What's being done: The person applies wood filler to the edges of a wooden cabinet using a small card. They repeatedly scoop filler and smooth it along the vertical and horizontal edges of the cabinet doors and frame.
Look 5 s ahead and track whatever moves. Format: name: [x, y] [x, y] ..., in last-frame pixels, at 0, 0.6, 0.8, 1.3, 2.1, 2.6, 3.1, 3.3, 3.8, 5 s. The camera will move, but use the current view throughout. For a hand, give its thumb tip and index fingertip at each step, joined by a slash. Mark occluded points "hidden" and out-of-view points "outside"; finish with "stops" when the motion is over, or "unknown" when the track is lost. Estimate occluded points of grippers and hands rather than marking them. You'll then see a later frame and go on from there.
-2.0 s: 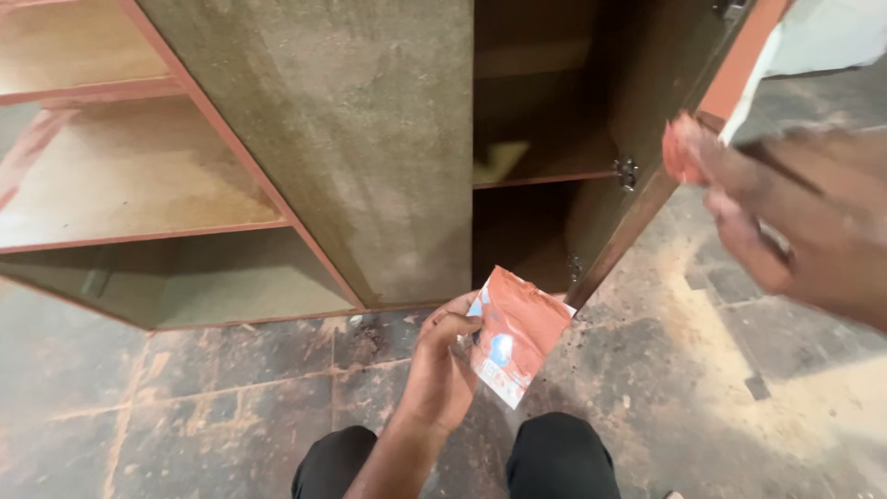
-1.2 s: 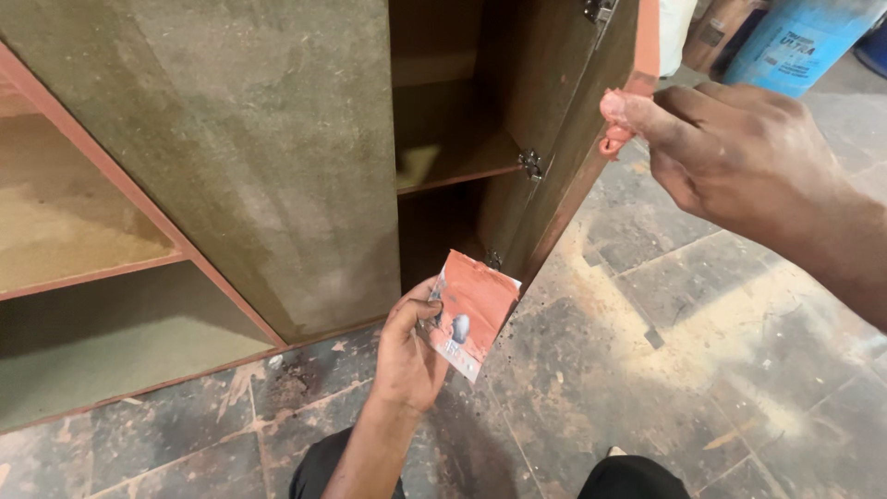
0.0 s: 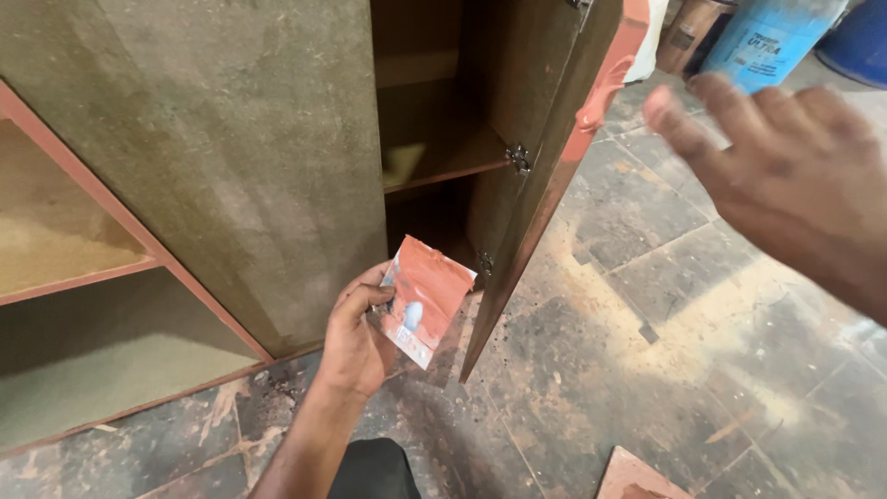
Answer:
small card coated with orange filler: [424, 299] [404, 312] [400, 340] [425, 350] [456, 392] [456, 402] [431, 369] [426, 368] [444, 345] [385, 392]
olive cabinet door with orange edges: [543, 183] [525, 203] [534, 207] [524, 227] stops
left hand: [387, 293]/[411, 260] [365, 308]/[383, 279] [366, 338]/[386, 309] [390, 345]/[407, 316] [425, 371]/[439, 351] [430, 375]/[445, 359] [401, 360]/[414, 340] [395, 357]/[409, 338] [418, 337]/[432, 320] [357, 386]/[371, 369]
right hand: [694, 154]/[645, 99] [555, 248]/[490, 250] [560, 266]/[535, 241] [593, 217]/[580, 184] [507, 374]/[488, 324] [504, 402]/[455, 367] [552, 236]/[535, 210] [587, 258]/[539, 229] [558, 219]/[521, 221] [492, 371]/[457, 364]

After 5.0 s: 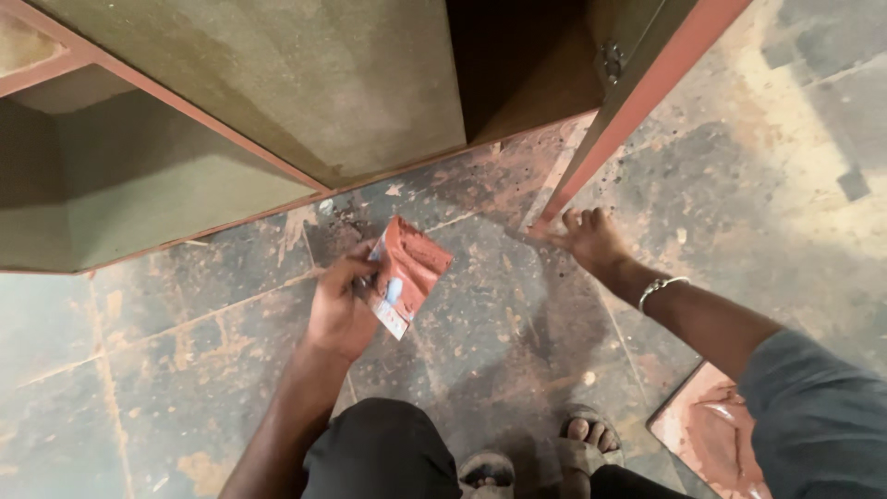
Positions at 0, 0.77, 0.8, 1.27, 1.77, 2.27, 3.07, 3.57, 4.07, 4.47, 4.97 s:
small card coated with orange filler: [407, 274] [462, 318] [458, 314] [434, 300] [480, 270] [468, 268] [460, 315] [529, 401] [513, 387] [348, 323] [245, 419]
olive cabinet door with orange edges: [649, 58] [649, 58] [649, 58] [649, 58] [649, 58] outside [654, 76] outside stops
olive cabinet door with orange edges: [298, 62] [298, 62] [298, 62] [298, 62] [298, 62] [298, 62] [298, 62] [298, 62] [298, 62] [298, 62] outside
left hand: [366, 265]/[388, 240] [429, 286]/[459, 258] [426, 284]/[455, 256] [388, 262]/[431, 221] [427, 229]/[475, 188] [419, 242]/[461, 213] [415, 288]/[454, 260] [492, 334]/[528, 316] [479, 324]/[529, 296] [287, 309]/[328, 259] [173, 407]/[207, 345]
right hand: [581, 236]/[530, 223] [579, 331]/[486, 284] [580, 331]/[485, 281] [764, 203]/outside unknown

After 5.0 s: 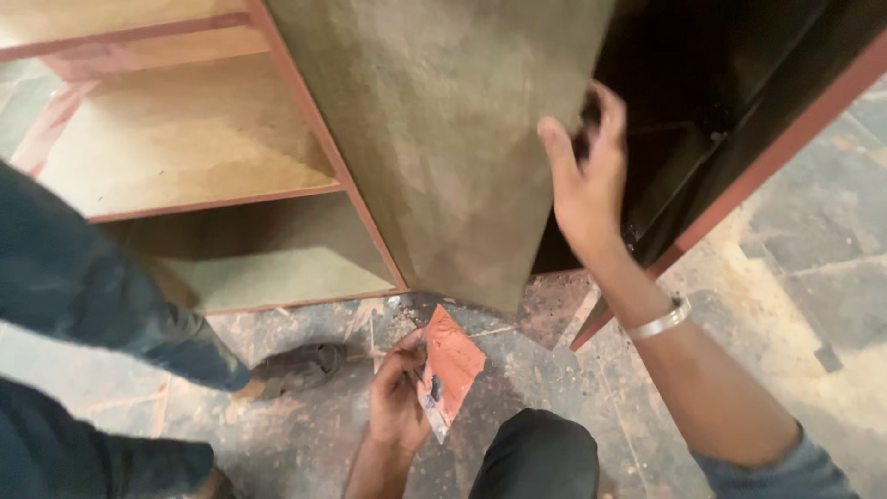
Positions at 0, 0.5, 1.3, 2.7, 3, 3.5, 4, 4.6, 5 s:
small card coated with orange filler: [449, 371] [442, 453] [482, 451] outside outside [458, 485] outside outside outside
olive cabinet door with orange edges: [443, 132] [388, 203] [344, 181] stops
left hand: [417, 357]/[438, 330] [387, 441]/[409, 385] [406, 449]/[417, 408] outside/[320, 461] outside/[397, 485] [404, 494]/[421, 452] outside/[417, 465] outside/[308, 474] outside/[233, 480]
right hand: [542, 127]/[584, 86] [440, 320]/[488, 163] [622, 496]/[517, 494] [286, 62]/outside outside [256, 38]/outside [264, 3]/outside [242, 438]/outside [366, 287]/[129, 198]

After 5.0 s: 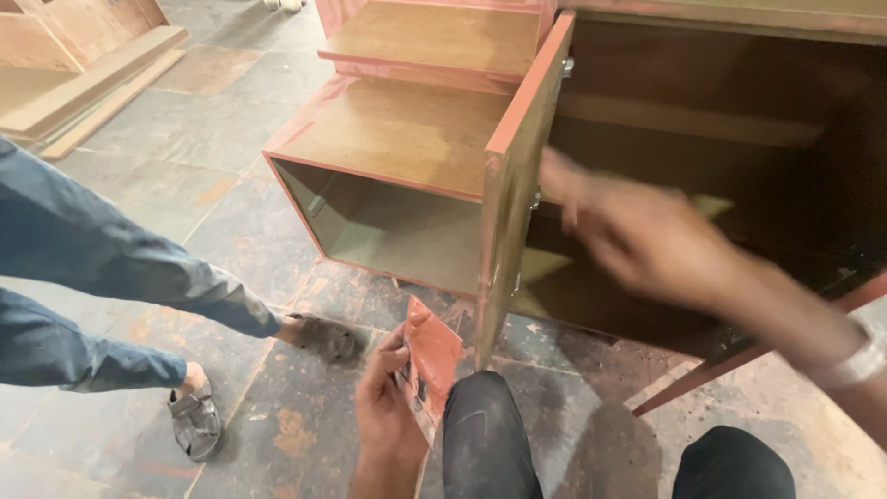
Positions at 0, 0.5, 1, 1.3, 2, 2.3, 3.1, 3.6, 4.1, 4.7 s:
small card coated with orange filler: [430, 365] [463, 391] [535, 428] [541, 445] [460, 358] [432, 318] [448, 362] [452, 369] [455, 371] [493, 430]
olive cabinet door with orange edges: [516, 194] [516, 194] [516, 194] [516, 194] [520, 207] [519, 202] [516, 211] [476, 260] stops
left hand: [406, 363]/[429, 326] [426, 382]/[449, 343] [481, 401]/[497, 375] [498, 406]/[517, 388] [411, 367]/[431, 328] [390, 336]/[412, 287] [412, 370]/[426, 335] [414, 377]/[426, 347] [415, 379]/[426, 348] [442, 413]/[460, 380]
right hand: [577, 237]/[525, 163] [605, 88]/[572, 16] [622, 416]/[546, 359] [627, 464]/[545, 411] [581, 200]/[507, 131] [610, 139]/[494, 141] [552, 243]/[482, 218] [540, 249]/[473, 210] [570, 196]/[493, 194] [540, 384]/[514, 367]

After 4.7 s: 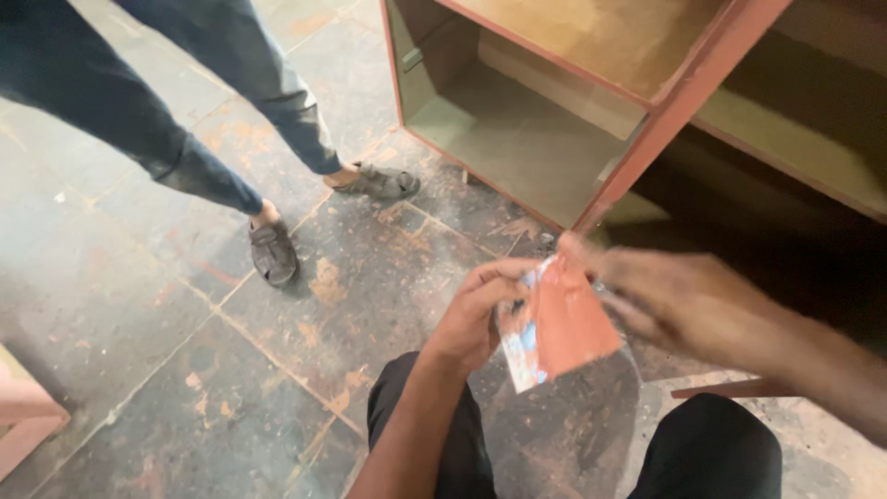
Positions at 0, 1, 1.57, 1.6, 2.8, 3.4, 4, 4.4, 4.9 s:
small card coated with orange filler: [557, 322] [521, 259] [526, 259] [525, 258] [536, 324] [536, 296] [491, 334] [481, 353] [473, 364]
left hand: [512, 289]/[539, 265] [481, 246]/[500, 224] [487, 247]/[506, 224] [486, 246]/[506, 224] [510, 291]/[535, 276] [497, 277]/[513, 267] [466, 302]/[485, 295] [463, 320]/[485, 312] [461, 329]/[478, 322]
right hand: [623, 299]/[596, 276] [749, 126]/[692, 43] [760, 57]/outside [759, 78]/[700, 20] [593, 351]/[571, 278] [609, 365]/[566, 312] [585, 355]/[570, 286] [545, 391]/[520, 333] [551, 382]/[557, 341]

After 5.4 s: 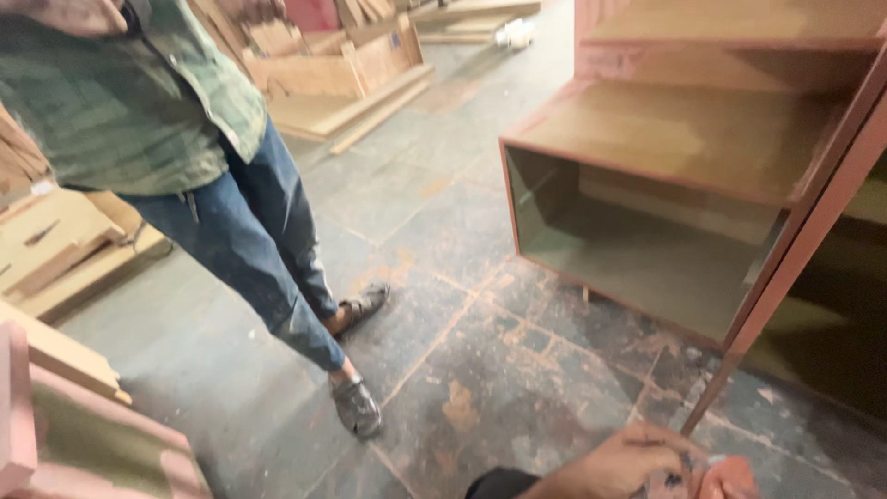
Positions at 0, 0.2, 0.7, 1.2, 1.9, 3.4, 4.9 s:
small card coated with orange filler: [710, 482] [719, 481] [708, 487] outside [665, 458] [595, 464] outside
olive cabinet door with orange edges: [811, 229] [811, 229] [811, 229] [811, 229] [811, 229] [766, 346] [751, 298]
left hand: [677, 466]/[692, 471] [669, 481]/[682, 483] [664, 469]/[686, 470] [652, 474]/[668, 479] [626, 422]/[645, 415] [568, 427]/[590, 425] outside
right hand: [703, 453]/[742, 456] [694, 445]/[728, 450] [697, 450]/[719, 460] outside [840, 304]/[790, 256] [774, 453]/[685, 433] outside

